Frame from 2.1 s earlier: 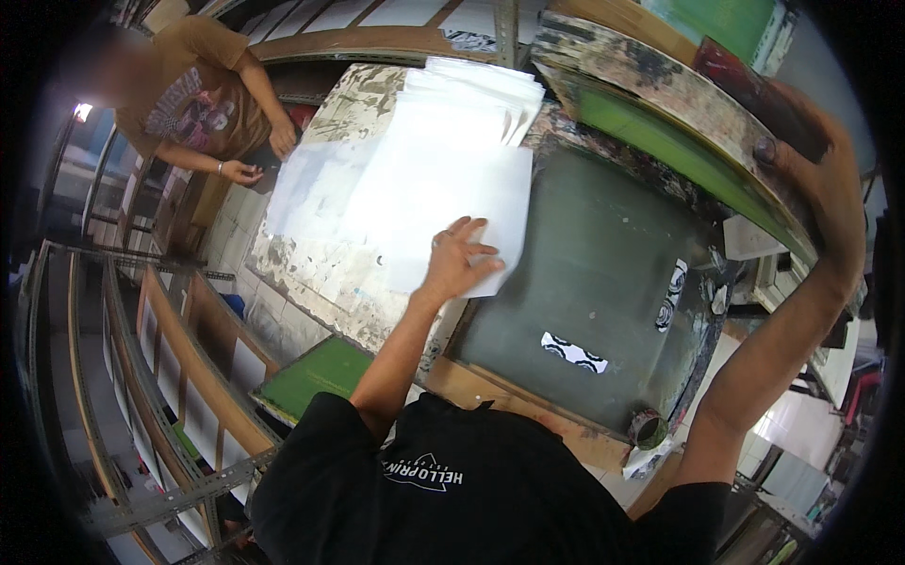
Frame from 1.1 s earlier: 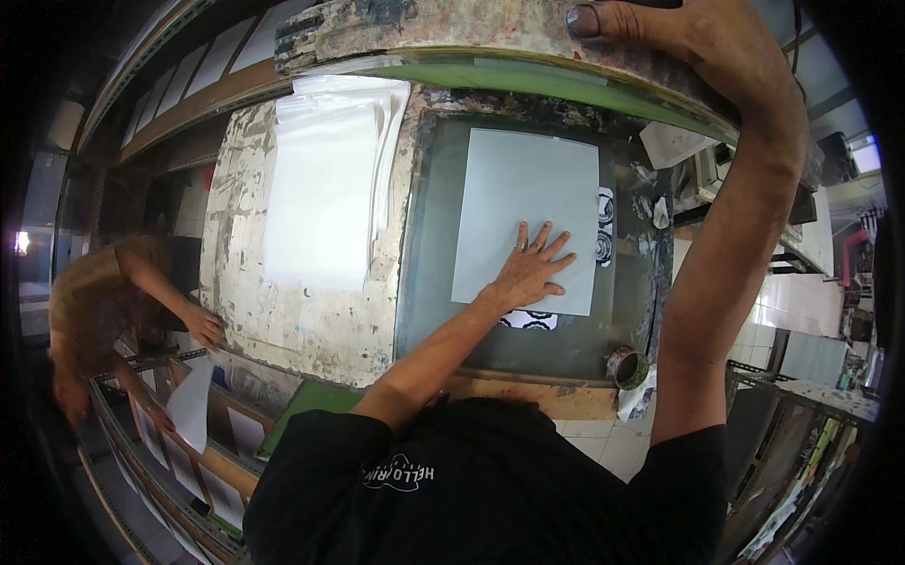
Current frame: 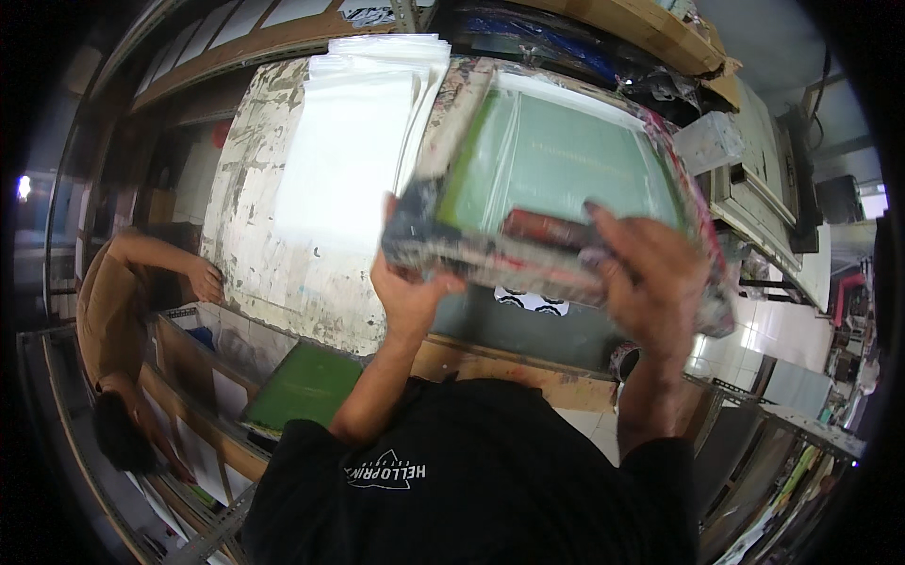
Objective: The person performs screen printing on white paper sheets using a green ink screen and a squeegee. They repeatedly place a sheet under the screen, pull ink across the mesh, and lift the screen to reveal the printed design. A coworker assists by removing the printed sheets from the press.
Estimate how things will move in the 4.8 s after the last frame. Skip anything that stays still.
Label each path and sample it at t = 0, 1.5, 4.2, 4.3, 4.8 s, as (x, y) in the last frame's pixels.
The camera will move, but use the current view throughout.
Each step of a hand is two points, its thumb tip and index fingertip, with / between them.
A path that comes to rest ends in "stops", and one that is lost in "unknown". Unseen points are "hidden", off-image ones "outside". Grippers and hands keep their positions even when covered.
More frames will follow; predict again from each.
wooden screen frame with green mesh: (566, 177) (538, 214) hidden (599, 60) (579, 53)
dark red squeegee: (568, 234) (561, 108) hidden outside outside
left hand: (465, 288)/(393, 205) (452, 325)/(424, 279) (252, 225)/(237, 232) (323, 210)/(306, 202) (386, 200)/(383, 198)
right hand: (595, 254)/(595, 205) (569, 116)/(558, 90) unknown

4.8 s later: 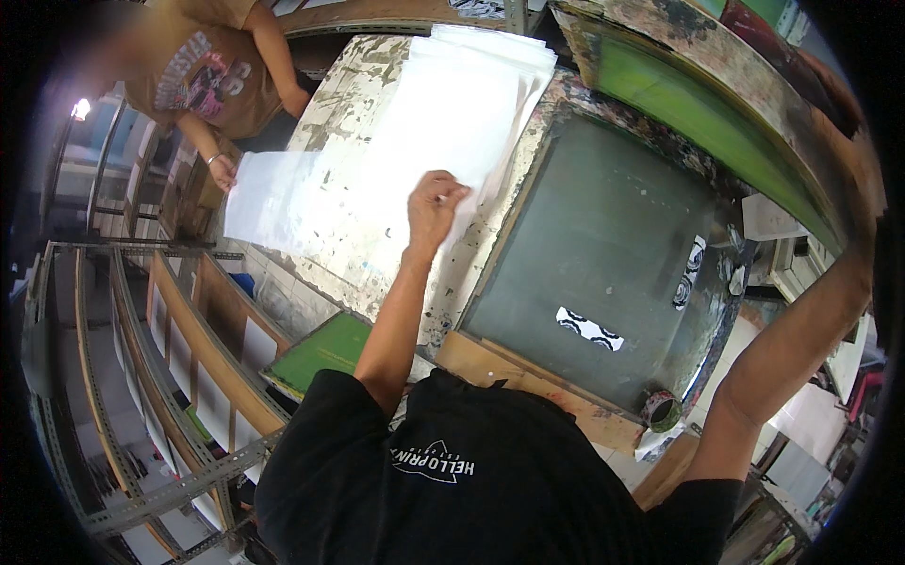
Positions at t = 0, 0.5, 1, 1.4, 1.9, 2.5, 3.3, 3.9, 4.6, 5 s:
wooden screen frame with green mesh: (707, 113) (715, 113) (741, 128) (728, 122) (696, 153) (628, 240) (612, 239) (621, 242) (690, 174) (739, 116)
dark red squeegee: (786, 62) (826, 107) (805, 117) (787, 126) (764, 138) (600, 316) (654, 141) (651, 211) (746, 166) (784, 87)
translucent white sheet: (431, 162) (583, 209) (634, 241) (631, 241) (670, 271) (670, 271) (670, 271) (670, 271) (670, 271) (635, 242)
left hand: (470, 197)/(467, 194) (598, 283)/(611, 249) (616, 319)/(641, 297) (615, 323)/(638, 302) (621, 292)/(597, 196) (512, 327)/(494, 275) (506, 334)/(493, 286) (507, 332)/(491, 287) (551, 146)/(527, 118) (597, 164)/(590, 151)
right hand: (781, 95)/(782, 53) (764, 102)/(782, 62) (756, 112)/(787, 74) (755, 100)/(780, 69) (746, 200)/(774, 125) (589, 324)/(591, 284) (654, 160)/(656, 121) (647, 215)/(638, 187) (740, 225)/(772, 145) (766, 131)/(781, 72)

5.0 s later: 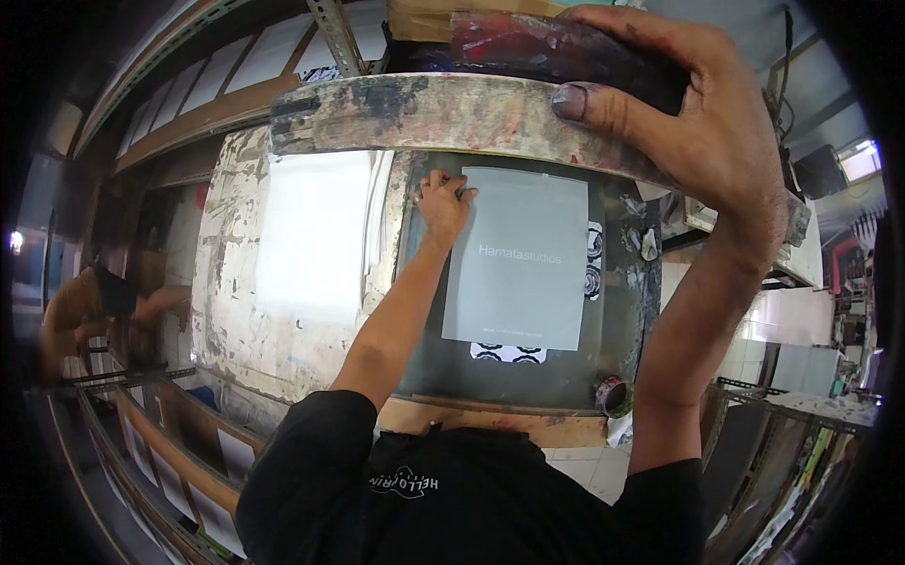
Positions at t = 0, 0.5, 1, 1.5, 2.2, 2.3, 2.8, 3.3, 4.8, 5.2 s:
wooden screen frame with green mesh: (516, 120) (485, 106) (507, 116) (518, 119) (503, 121) (493, 120) (490, 119) (496, 107) (517, 128) (510, 139)
dark red squeegee: (568, 51) (578, 39) (580, 37) (598, 44) (582, 41) (578, 38) (568, 30) (566, 27) hidden hidden
translucent white sheet: (519, 257) (469, 263) (277, 295) (238, 315) stops
translucent white sheet: (312, 233) (312, 233) (312, 233) (289, 257) (351, 274) (377, 266) (451, 265) (450, 265) (516, 254) (515, 256)
translucent white sheet: hidden hidden hidden hidden (304, 270) (313, 266) (327, 262) (326, 257) (323, 251) (323, 251)
left hand: (471, 190)/(460, 180) (398, 208)/(397, 208) (227, 325)/(229, 326) (345, 282)/(329, 275) (452, 304)/(448, 279) (475, 304)/(476, 277) (527, 297)/(541, 264) (325, 222)/(297, 211) (541, 326)/(548, 266) (536, 335)/(547, 272)
right hand: (551, 121)/(568, 32) (598, 96)/(588, 18) (610, 83)/(599, 17) (617, 88)/(612, 20) (594, 78)/(597, 16) (591, 83)/(588, 18) (577, 88)/(575, 15) (581, 95)/(586, 31) (548, 78)/(574, 41) (540, 100)/(570, 49)

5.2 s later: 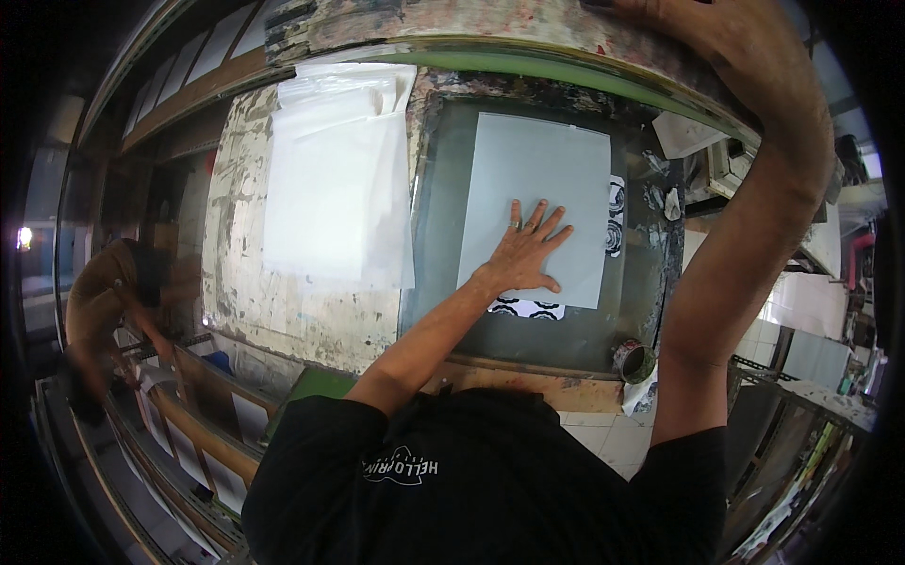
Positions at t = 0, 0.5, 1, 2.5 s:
wooden screen frame with green mesh: (530, 56) (517, 93) (536, 202) (535, 215)
dark red squeegee: hidden (590, 25) (533, 295) (556, 182)
left hand: (555, 292)/(568, 227) (557, 288)/(537, 196) (451, 330)/(414, 284) (453, 328)/(419, 290)
right hand: (561, 11)/outside (590, 87)/(602, 19) (522, 305)/(512, 262) (551, 189)/(533, 164)

